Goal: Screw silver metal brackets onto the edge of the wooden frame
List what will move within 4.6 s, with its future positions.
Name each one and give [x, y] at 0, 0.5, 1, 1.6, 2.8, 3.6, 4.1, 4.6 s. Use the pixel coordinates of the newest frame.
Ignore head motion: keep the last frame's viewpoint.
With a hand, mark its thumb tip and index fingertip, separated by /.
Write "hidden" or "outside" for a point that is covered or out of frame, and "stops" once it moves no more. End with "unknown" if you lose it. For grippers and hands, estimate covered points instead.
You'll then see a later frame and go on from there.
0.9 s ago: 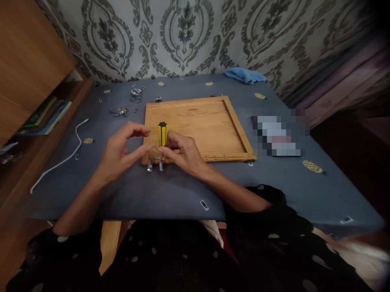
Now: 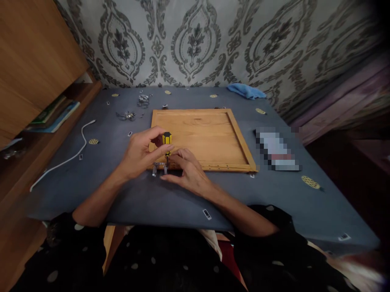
left hand: [174, 144]/[167, 143] [172, 145]/[165, 143] [171, 146]/[165, 144] [171, 146]/[164, 143] [169, 146]/[164, 144] [167, 144]/[162, 143] [168, 144]/[163, 143] [164, 145]/[169, 131]
right hand: [159, 177]/[165, 161] [148, 189]/[145, 178] [153, 184]/[149, 179] [164, 180]/[167, 158] [161, 178]/[165, 163] stops

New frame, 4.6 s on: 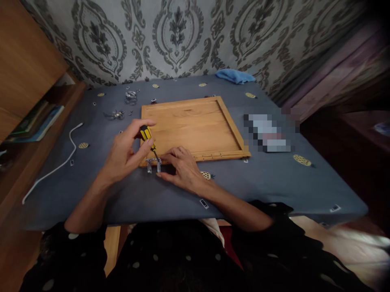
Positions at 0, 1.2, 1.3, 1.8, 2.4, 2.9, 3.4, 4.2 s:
left hand: [152, 140]/[155, 125] [157, 142]/[158, 128] [158, 137]/[157, 132] [163, 129]/[160, 136] [172, 122]/[158, 136] [177, 123]/[155, 144] [167, 113]/[149, 142] [166, 116]/[149, 143]

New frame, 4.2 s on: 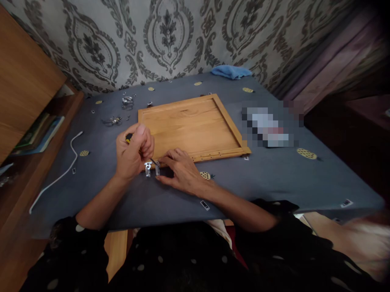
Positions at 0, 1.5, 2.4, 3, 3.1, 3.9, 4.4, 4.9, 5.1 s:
left hand: [153, 122]/[142, 149] [160, 120]/[151, 133] [161, 121]/[150, 136] [159, 135]/[150, 134] [160, 137]/[147, 134] [159, 147]/[146, 143] [153, 147]/[142, 126] [150, 152]/[149, 125] [150, 149]/[148, 123]

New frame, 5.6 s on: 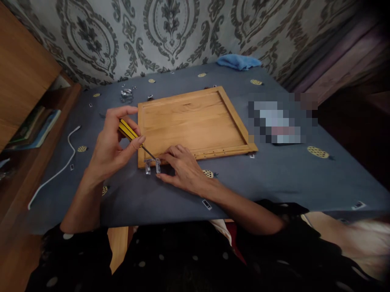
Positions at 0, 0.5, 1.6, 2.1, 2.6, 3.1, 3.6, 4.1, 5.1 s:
yellow and black screwdriver: [135, 137] [142, 141] [146, 142] [147, 145] [146, 142] [144, 141] [147, 142] [146, 141] [138, 137]
left hand: [147, 140]/[140, 111] [153, 143]/[150, 117] [154, 146]/[152, 124] [159, 147]/[156, 127] [154, 145]/[154, 126] [153, 145]/[152, 123] [156, 146]/[156, 127] [158, 146]/[151, 123] [145, 137]/[140, 115]

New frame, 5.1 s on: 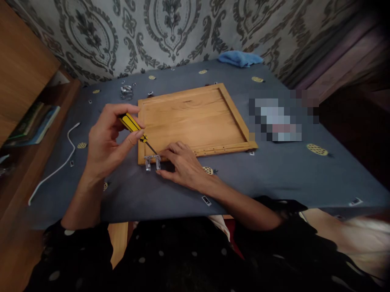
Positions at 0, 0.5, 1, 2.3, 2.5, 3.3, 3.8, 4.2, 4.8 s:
yellow and black screwdriver: [138, 132] [145, 137] [147, 138] [146, 138] [147, 140] [142, 135] [142, 135] [145, 137] [148, 139]
left hand: [146, 132]/[141, 110] [153, 140]/[154, 120] [153, 140]/[156, 123] [155, 141]/[155, 123] [158, 143]/[156, 125] [152, 137]/[149, 118] [150, 137]/[148, 118] [154, 140]/[154, 122] [159, 143]/[159, 125]

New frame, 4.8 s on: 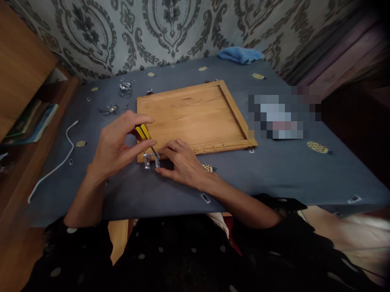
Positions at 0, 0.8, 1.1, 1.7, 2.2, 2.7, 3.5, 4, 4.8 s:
yellow and black screwdriver: [146, 137] [144, 135] [143, 136] [141, 133] [143, 133] [144, 135] [145, 136] [140, 132] [144, 133]
left hand: [157, 141]/[157, 123] [153, 141]/[151, 117] [152, 141]/[151, 118] [153, 136]/[146, 116] [154, 139]/[150, 119] [157, 139]/[151, 118] [155, 138]/[156, 119] [154, 134]/[146, 114] [152, 136]/[153, 119]

